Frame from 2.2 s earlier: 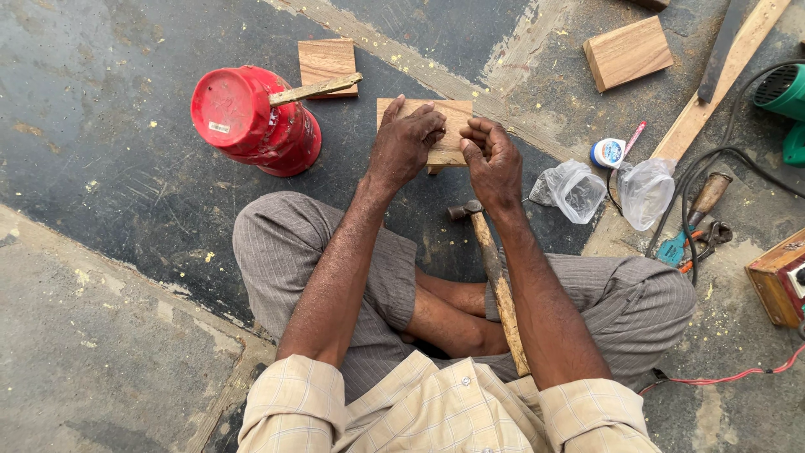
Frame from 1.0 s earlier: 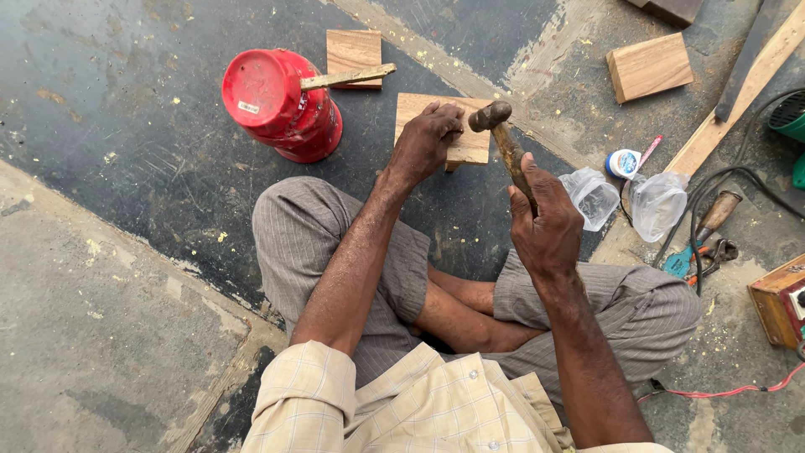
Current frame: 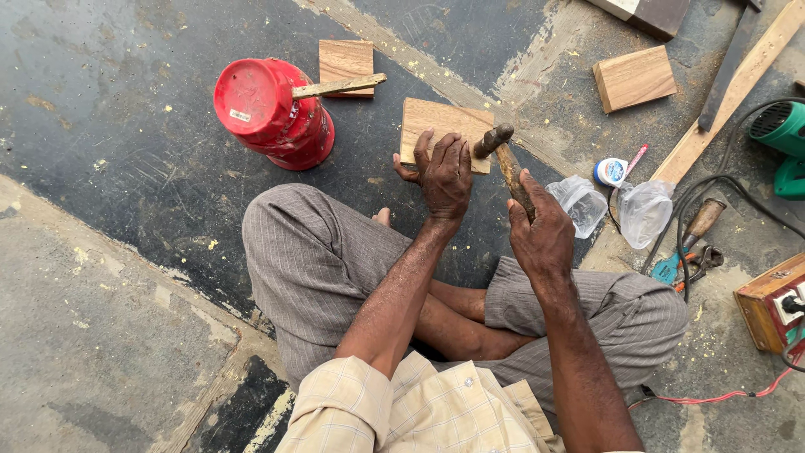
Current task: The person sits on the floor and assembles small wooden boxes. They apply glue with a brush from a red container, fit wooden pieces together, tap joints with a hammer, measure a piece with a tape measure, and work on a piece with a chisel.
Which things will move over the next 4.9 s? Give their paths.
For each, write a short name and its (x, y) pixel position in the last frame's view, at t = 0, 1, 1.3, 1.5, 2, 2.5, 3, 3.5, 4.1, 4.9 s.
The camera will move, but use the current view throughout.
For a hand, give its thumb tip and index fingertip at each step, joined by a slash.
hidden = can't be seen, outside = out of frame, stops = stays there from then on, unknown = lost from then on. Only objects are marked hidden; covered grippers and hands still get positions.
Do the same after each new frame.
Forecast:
wooden-handled hammer: (519, 191) (513, 191) (518, 191) (512, 194) (509, 195) (517, 180) (505, 193) stops
left hand: (465, 147)/(461, 143) (457, 149)/(453, 145) (457, 146)/(455, 142) (455, 147)/(451, 142) (429, 141)/(408, 138) (438, 139)/(431, 133) (437, 140)/(433, 133) (438, 138)/(435, 133) (437, 134)/(431, 127) (435, 140)/(429, 134)
right hand: (512, 204)/(525, 173) (494, 197)/(504, 160) (497, 187)/(512, 151) (494, 192)/(505, 156) (493, 190)/(503, 155) (501, 184)/(517, 150) (488, 199)/(499, 163) (492, 192)/(506, 159) (490, 190)/(504, 162) (487, 198)/(502, 170)

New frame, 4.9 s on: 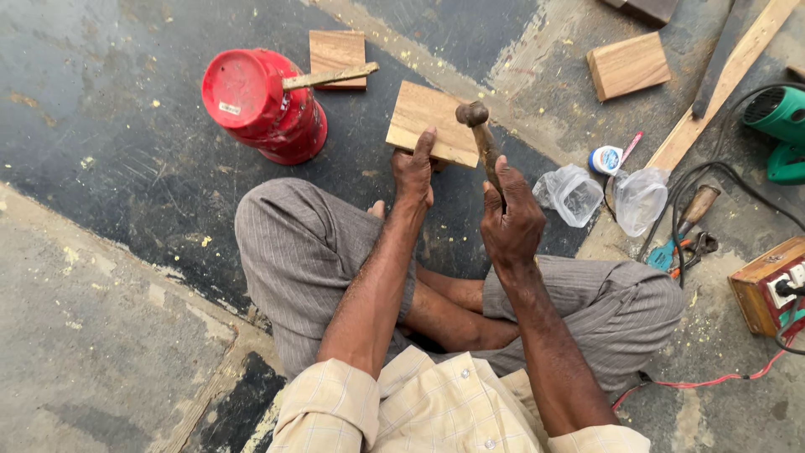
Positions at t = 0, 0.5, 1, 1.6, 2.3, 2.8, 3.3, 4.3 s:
T-shaped wooden assembly: (436, 123) (438, 125) (426, 158) (437, 149) (445, 148) stops
wooden-handled hammer: (497, 181) (499, 259) (488, 277) (488, 277) (488, 277) (488, 277) (488, 277) (532, 206)
left hand: (430, 131)/(424, 125) (429, 131)/(418, 126) (378, 151)/(391, 146) (401, 151)/(402, 146) (445, 147)/(442, 117) (456, 131)/(454, 126) (456, 138)/(454, 133) (460, 139)/(461, 138)
right hand: (482, 188)/(497, 160) (495, 240)/(507, 222) (620, 199)/(622, 185) (625, 201)/(635, 194) (466, 142)/(467, 139) (474, 155)/(475, 141) (473, 155)/(477, 142) (513, 218)/(537, 183)

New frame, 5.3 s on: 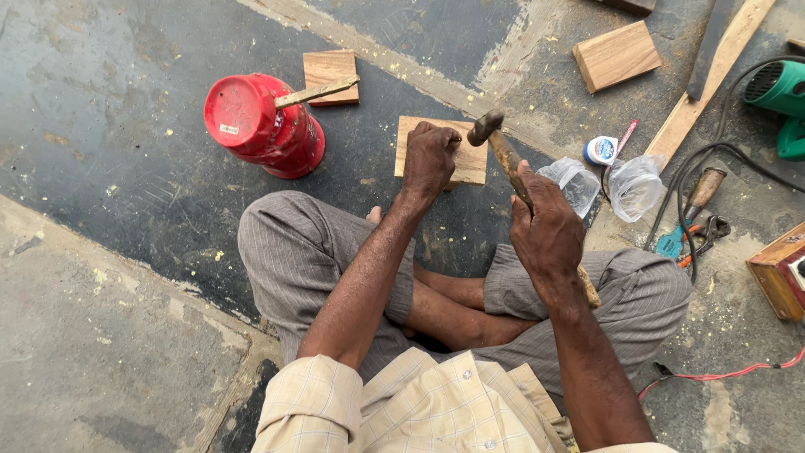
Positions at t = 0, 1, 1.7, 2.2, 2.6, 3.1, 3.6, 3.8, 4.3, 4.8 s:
T-shaped wooden assembly: (441, 150) (446, 149) (445, 149) (445, 149) (445, 149) (481, 170) (480, 176) (466, 170) (451, 167) (447, 164)
wooden-handled hammer: (525, 196) (517, 185) (522, 183) (519, 191) (528, 203) (475, 287) stops
white and blue tape measure: (601, 150) (601, 150) (601, 150) (601, 150) (601, 150) (601, 150) (601, 150) (601, 150) (597, 145) (483, 209)
left hand: (454, 142)/(457, 138) (438, 140)/(421, 148) (434, 139)/(418, 146) (434, 139)/(418, 144) (435, 136)/(421, 141) (447, 153)/(414, 131) (447, 186)/(440, 150) (439, 177)/(432, 150) (428, 161)/(421, 148) (464, 203)/(468, 207)
right hand: (511, 199)/(522, 161) (516, 190)/(519, 153) (507, 192)/(521, 158) (506, 194)/(517, 162) (514, 201)/(522, 163) (484, 222)/(534, 190) (487, 206)/(495, 178) (478, 193)/(487, 166) (575, 149)/(604, 123) (486, 210)/(482, 204)

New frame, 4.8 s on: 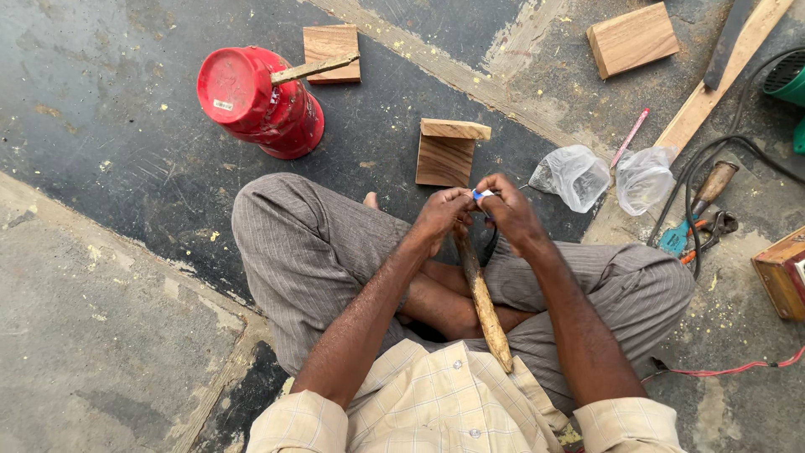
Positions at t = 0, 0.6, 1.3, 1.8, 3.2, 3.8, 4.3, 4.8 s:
T-shaped wooden assembly: (449, 150) (451, 149) (447, 141) (447, 126) (447, 128) (448, 130) (449, 132) (424, 102)
white and blue tape measure: (484, 198) (520, 163) (514, 151) (517, 143) (512, 149) (516, 146) (515, 147) (510, 205)
left hand: (465, 191)/(469, 195) (429, 163)/(405, 153) (419, 156)/(413, 131) (418, 146)/(409, 130) (419, 152)/(410, 132) (419, 153)/(412, 134) (420, 154)/(413, 136) (397, 137)/(399, 122)
right hand: (487, 199)/(483, 192) (500, 160)/(506, 157) (495, 148)/(498, 144) (495, 136)/(499, 130) (495, 146)/(499, 142) (498, 143)/(500, 139) (498, 144)/(501, 139) (496, 199)/(507, 192)

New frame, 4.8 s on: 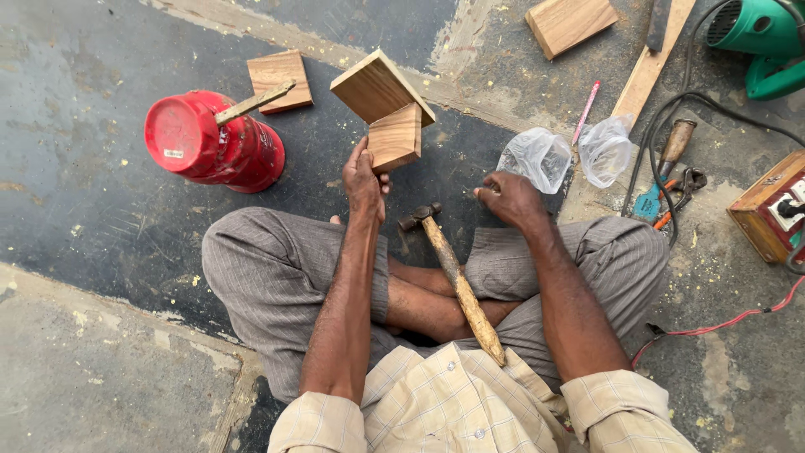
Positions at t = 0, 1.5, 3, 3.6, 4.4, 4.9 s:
T-shaped wooden assembly: (386, 109) (416, 163) (386, 145) (382, 147) stops
teal chisel with wooden handle: (663, 171) (663, 171) (688, 220) (675, 127) (461, 37) (443, 35)
left hand: (365, 148)/(366, 133) (403, 171)/(380, 173) (379, 150)/(382, 151) (398, 103)/(395, 105) (388, 119)/(389, 119) (391, 121)/(391, 120)
right hand: (474, 192)/(484, 182) (465, 175)/(451, 155) (694, 238)/(715, 175) (674, 107)/(690, 104) (437, 38)/(446, 45) (408, 63)/(416, 68)

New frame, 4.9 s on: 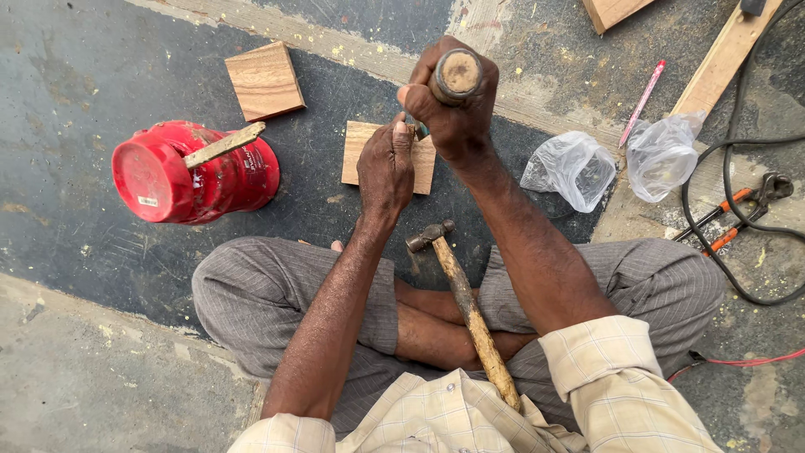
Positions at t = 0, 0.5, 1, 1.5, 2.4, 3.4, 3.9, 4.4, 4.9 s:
T-shaped wooden assembly: (389, 156) (388, 155) (388, 160) (390, 163) (387, 167) (381, 162) (402, 172) stops
teal chisel with wooden handle: (438, 104) (445, 92) (451, 105) (451, 108) (452, 186) (662, 365) hidden hidden hidden
orange-handled pincers: (742, 210) (742, 210) (742, 210) (742, 210) (742, 210) (742, 210) (736, 200) (725, 210) (712, 222)
left hand: (400, 125)/(401, 116) (403, 126)/(405, 116) (404, 123)/(407, 114) (408, 121)/(410, 110) (408, 111)/(416, 105) (384, 120)/(379, 117) (376, 146)/(368, 129) (501, 176)/(500, 160) (686, 167)/(694, 156)
right hand: (410, 79)/(421, 84) (433, 49)/(441, 62) (448, 56)/(457, 65) (442, 57)/(451, 62) (443, 146)/(462, 143) (660, 263)/(663, 269) (702, 209)/(771, 187) (718, 169)/(791, 143) unknown

